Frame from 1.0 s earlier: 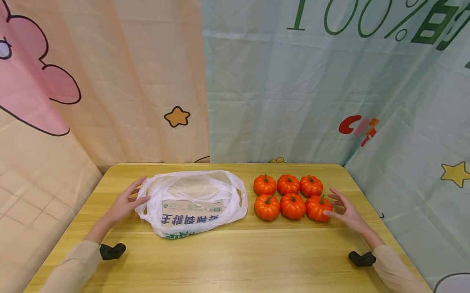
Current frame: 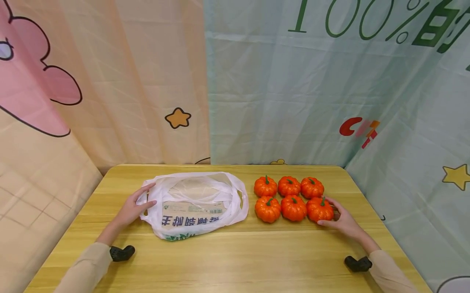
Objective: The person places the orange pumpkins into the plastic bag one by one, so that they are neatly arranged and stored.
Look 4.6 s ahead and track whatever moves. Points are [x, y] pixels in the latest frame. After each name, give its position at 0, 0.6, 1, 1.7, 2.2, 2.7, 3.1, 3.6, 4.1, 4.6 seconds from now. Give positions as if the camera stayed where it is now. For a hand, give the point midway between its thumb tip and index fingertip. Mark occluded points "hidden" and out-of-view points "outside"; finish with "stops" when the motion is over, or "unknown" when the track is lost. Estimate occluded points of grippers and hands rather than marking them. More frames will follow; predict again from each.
small orange pumpkin: [320, 210] [323, 206] [323, 201] [300, 190] [267, 187] [233, 190] [212, 192] [194, 188] [182, 188] [174, 191]
right hand: [322, 209] [325, 205] [325, 199] [299, 188] [266, 187] [233, 190] [209, 191] [191, 188] [179, 188] [171, 190]

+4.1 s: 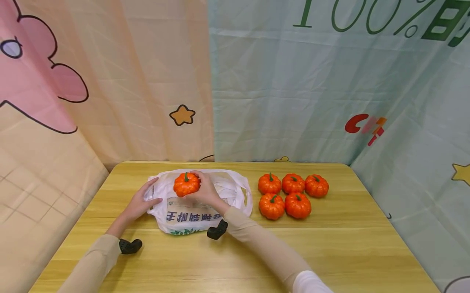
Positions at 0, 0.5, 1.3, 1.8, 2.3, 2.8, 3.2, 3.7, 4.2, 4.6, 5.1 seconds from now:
right hand: [184, 185] [175, 187] [176, 187] [180, 187] [194, 182] [221, 179] [251, 179] [289, 182] [319, 183] stops

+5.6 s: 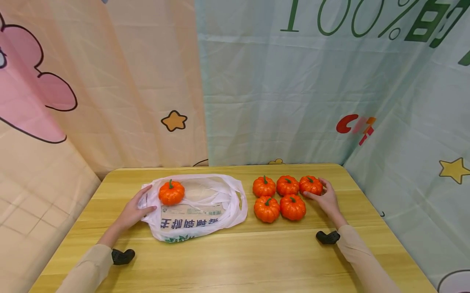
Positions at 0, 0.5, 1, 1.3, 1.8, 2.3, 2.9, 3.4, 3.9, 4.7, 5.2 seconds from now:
small orange pumpkin: [311, 186] [312, 186] [313, 185] [312, 182] [299, 181] [284, 184] [258, 181] [234, 188] [218, 192] [201, 192] [198, 191]
right hand: [313, 185] [314, 186] [315, 184] [314, 182] [301, 181] [284, 184] [259, 183] [234, 189] [217, 191] [199, 192] [194, 190]

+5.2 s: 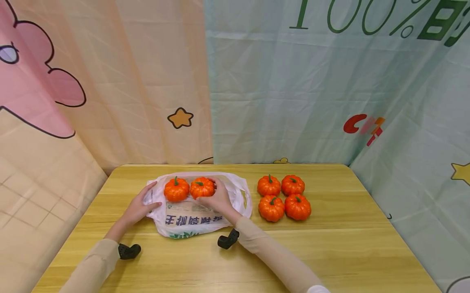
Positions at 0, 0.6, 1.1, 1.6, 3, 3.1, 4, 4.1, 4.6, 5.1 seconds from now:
right hand: [199, 188] [197, 187] [198, 187] [199, 187] [227, 188] [231, 188] [272, 189] [277, 189] [297, 189] [302, 193]

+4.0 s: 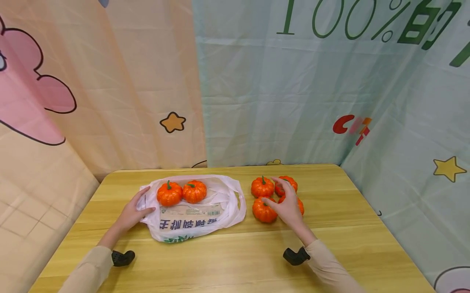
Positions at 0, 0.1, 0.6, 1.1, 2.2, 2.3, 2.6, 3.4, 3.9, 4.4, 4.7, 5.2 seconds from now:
small orange pumpkin: [295, 207] [295, 207] [295, 207] [295, 207] [291, 207] [291, 207] [291, 208] [288, 198] [265, 200] [240, 197] [229, 196] [219, 195]
right hand: [265, 189] [270, 190] [290, 189] [295, 193] [291, 204] [290, 204] [290, 205] [287, 196] [264, 199] [238, 197] [227, 196] [215, 194]

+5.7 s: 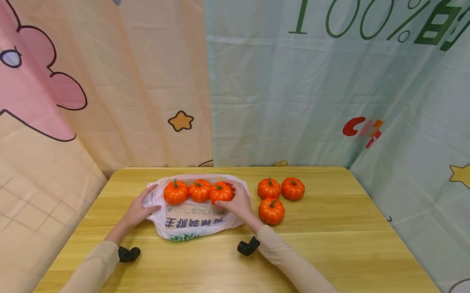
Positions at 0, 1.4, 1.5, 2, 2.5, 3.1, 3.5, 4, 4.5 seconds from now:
right hand: [217, 192] [220, 187] [220, 187] [222, 189] [229, 190] [261, 181] [281, 185] [296, 189] [296, 189]

